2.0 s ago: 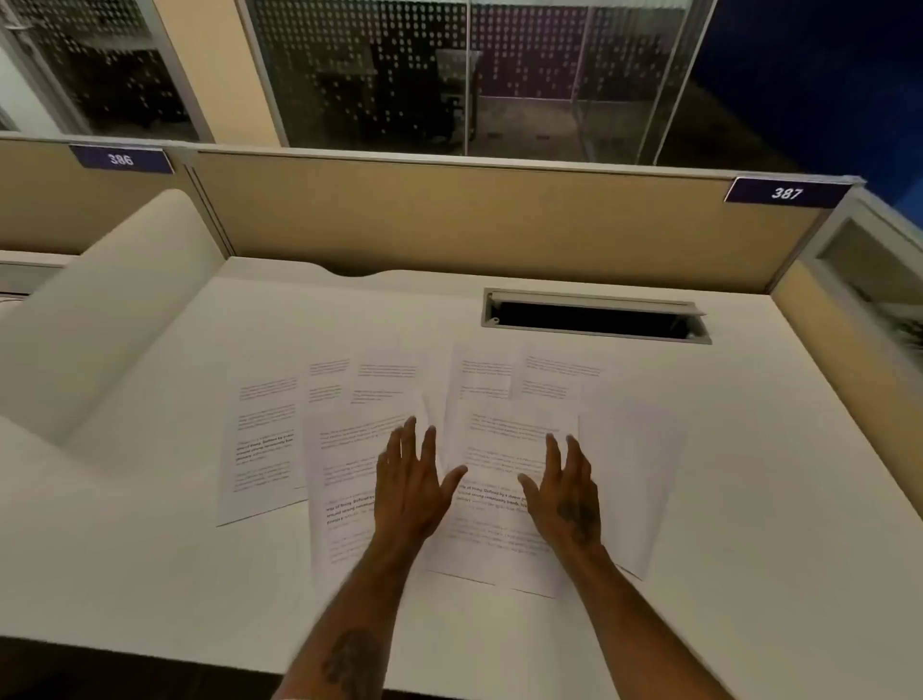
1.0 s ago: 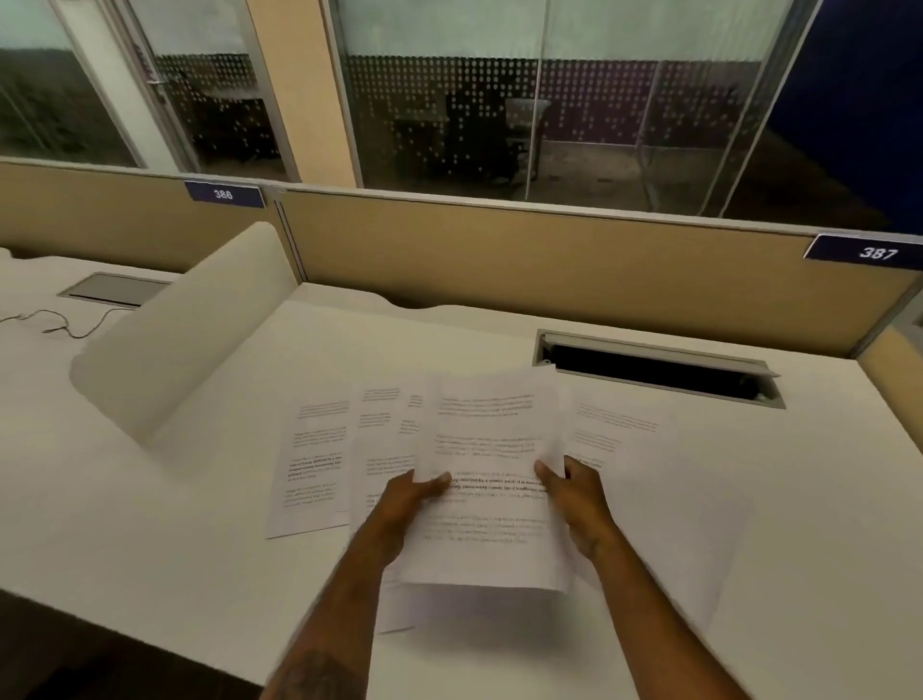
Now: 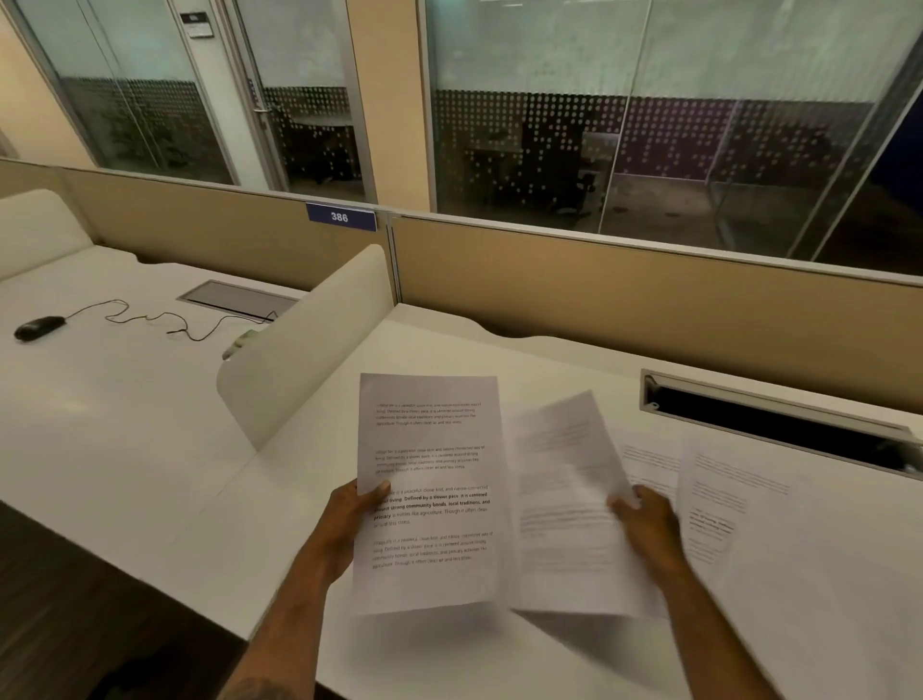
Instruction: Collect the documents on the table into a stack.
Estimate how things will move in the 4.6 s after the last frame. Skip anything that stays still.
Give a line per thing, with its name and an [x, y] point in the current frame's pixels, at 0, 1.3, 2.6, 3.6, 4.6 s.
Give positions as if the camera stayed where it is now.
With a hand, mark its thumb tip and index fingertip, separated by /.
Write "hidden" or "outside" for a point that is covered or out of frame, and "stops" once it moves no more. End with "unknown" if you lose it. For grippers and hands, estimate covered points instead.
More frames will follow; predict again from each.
stack of printed sheets: [428, 491] [581, 472] [563, 462] [563, 445] [535, 462]
printed sheet with blank back: [822, 606] [822, 606] [771, 543] [743, 451] hidden
printed sheet of paper: [728, 520] [728, 520] [728, 520] [741, 424] hidden
left hand: [394, 489]/[398, 478] [536, 463]/[538, 454] [519, 450]/[522, 443] [521, 440]/[518, 431] [491, 458]/[490, 447]
right hand: [612, 501]/[617, 500] [823, 676]/outside [712, 498]/[718, 524] [800, 459]/[792, 452] [644, 473]/[654, 462]

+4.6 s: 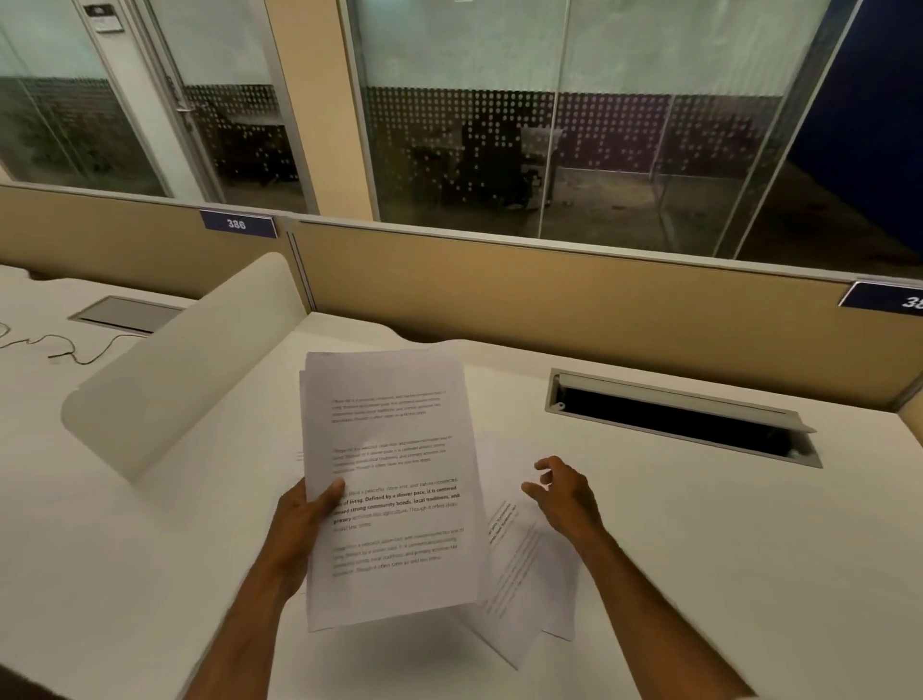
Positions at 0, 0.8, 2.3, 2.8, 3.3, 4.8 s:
stack of printed sheets: [392, 485] [365, 485] [284, 476] [292, 468] [295, 480] [249, 472]
printed sheet of paper: [519, 556] [524, 439] hidden hidden hidden hidden
printed sheet with blank back: hidden hidden [520, 526] [532, 485] [523, 542] [441, 507]
left hand: [345, 485]/[351, 471] [316, 485]/[315, 473] [240, 473]/[247, 463] [243, 465]/[253, 455] [248, 477]/[255, 466] [202, 467]/[212, 461]
right hand: [524, 483]/[538, 470] [574, 434]/[576, 433] [532, 591]/[555, 600] [500, 492]/[513, 495] [526, 525]/[546, 537] [462, 510]/[486, 507]

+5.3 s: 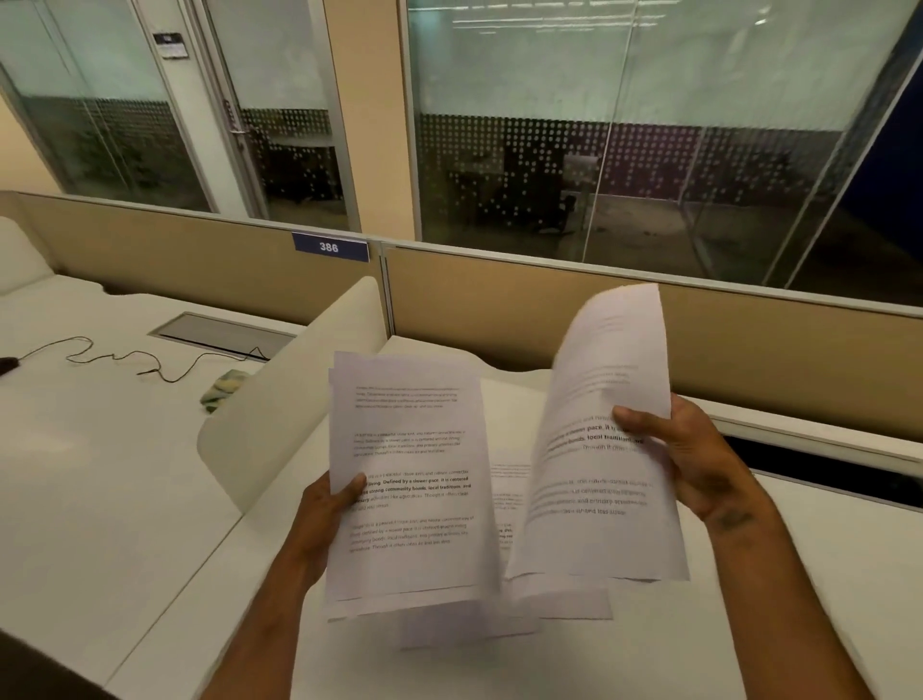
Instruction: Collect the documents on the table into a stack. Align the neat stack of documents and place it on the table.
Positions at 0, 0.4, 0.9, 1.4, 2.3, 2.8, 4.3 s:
stack of printed sheets: [411, 483] [446, 492] [402, 497] [316, 519] [307, 518] [366, 482] [650, 516]
printed sheet with blank back: [603, 447] [475, 474] hidden hidden hidden hidden hidden
printed sheet of paper: [512, 520] [512, 520] [512, 520] [522, 533] [450, 539] [524, 447] hidden
printed sheet of paper: [461, 623] [461, 623] [461, 623] [461, 623] [434, 545] [505, 463] hidden
left hand: [367, 479]/[370, 467] [382, 482]/[387, 475] [367, 509]/[359, 492] [283, 531]/[277, 515] [268, 531]/[265, 515] [332, 496]/[331, 478] [606, 543]/[602, 536]
right hand: [616, 414]/[606, 396] [506, 465]/[509, 445] [488, 451]/[502, 447] [550, 547]/[577, 541] [478, 539]/[491, 527] [578, 442]/[571, 428] [712, 524]/[702, 504]

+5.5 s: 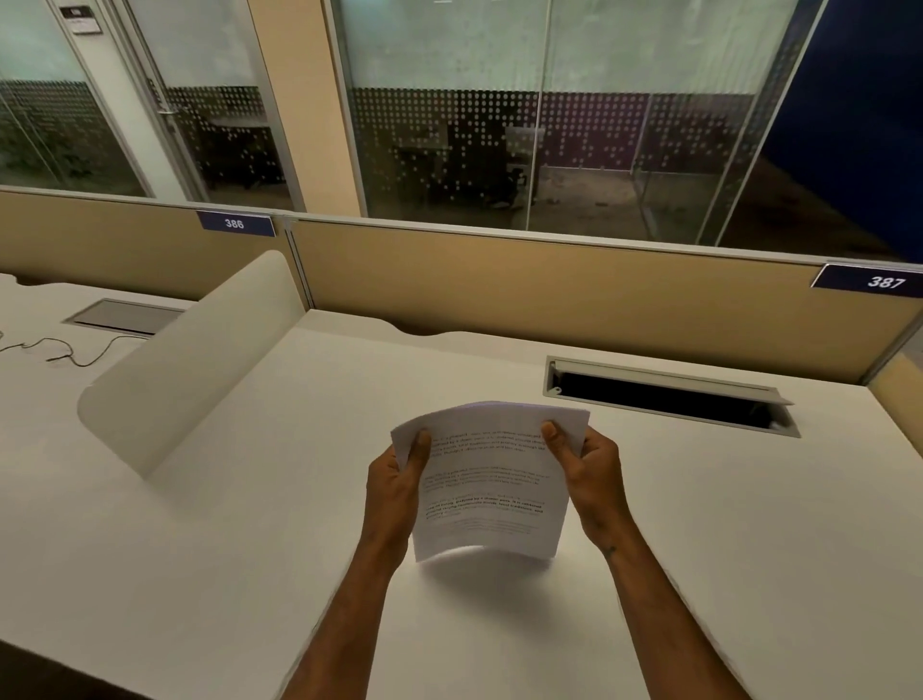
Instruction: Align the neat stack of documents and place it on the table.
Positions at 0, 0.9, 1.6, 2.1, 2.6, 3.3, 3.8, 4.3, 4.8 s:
stack of printed sheets: [489, 483] [500, 488] [497, 442] [507, 474] [503, 490] [504, 483] [511, 460] [510, 475] [514, 463]
left hand: [426, 435]/[444, 454] [454, 444]/[463, 432] [401, 422]/[404, 420] [420, 423]/[417, 417] [417, 459]/[421, 462] [415, 437]/[418, 457] [443, 450]/[423, 442] [422, 455]/[424, 446] [429, 415]/[435, 411]
right hand: [547, 425]/[539, 428] [541, 440]/[541, 435] [583, 467]/[571, 449] [588, 448]/[573, 445] [585, 465]/[582, 455] [586, 452]/[575, 455] [597, 437]/[582, 443] [584, 466]/[582, 459] [589, 456]/[610, 422]

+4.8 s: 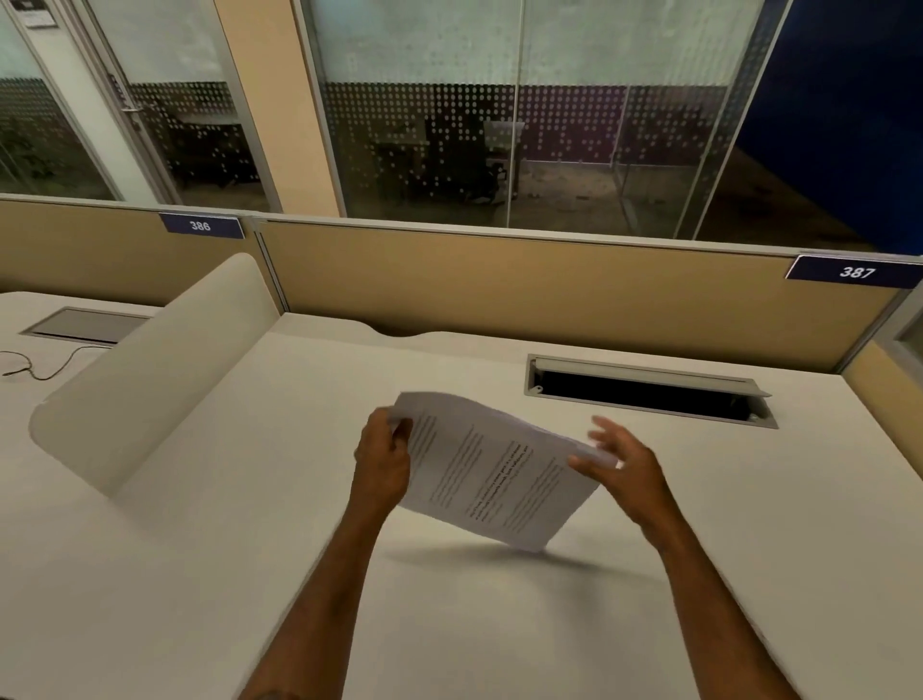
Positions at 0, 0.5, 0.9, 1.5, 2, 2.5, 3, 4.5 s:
stack of printed sheets: [490, 469] [478, 442] [466, 443] [464, 462] [465, 456] [464, 401] [467, 389] [464, 382]
left hand: [402, 423]/[408, 419] [474, 390]/[472, 354] [394, 406]/[410, 404] [397, 470]/[410, 468] [402, 523]/[412, 528] [400, 441]/[402, 457] [412, 407]/[418, 422] [407, 415]/[412, 419]
right hand: [566, 459]/[587, 422] [529, 374]/[515, 378] [546, 382]/[530, 381] [526, 450]/[517, 445] [526, 519]/[526, 535] [516, 451]/[510, 469] [509, 420]/[502, 433] [507, 432]/[514, 433]

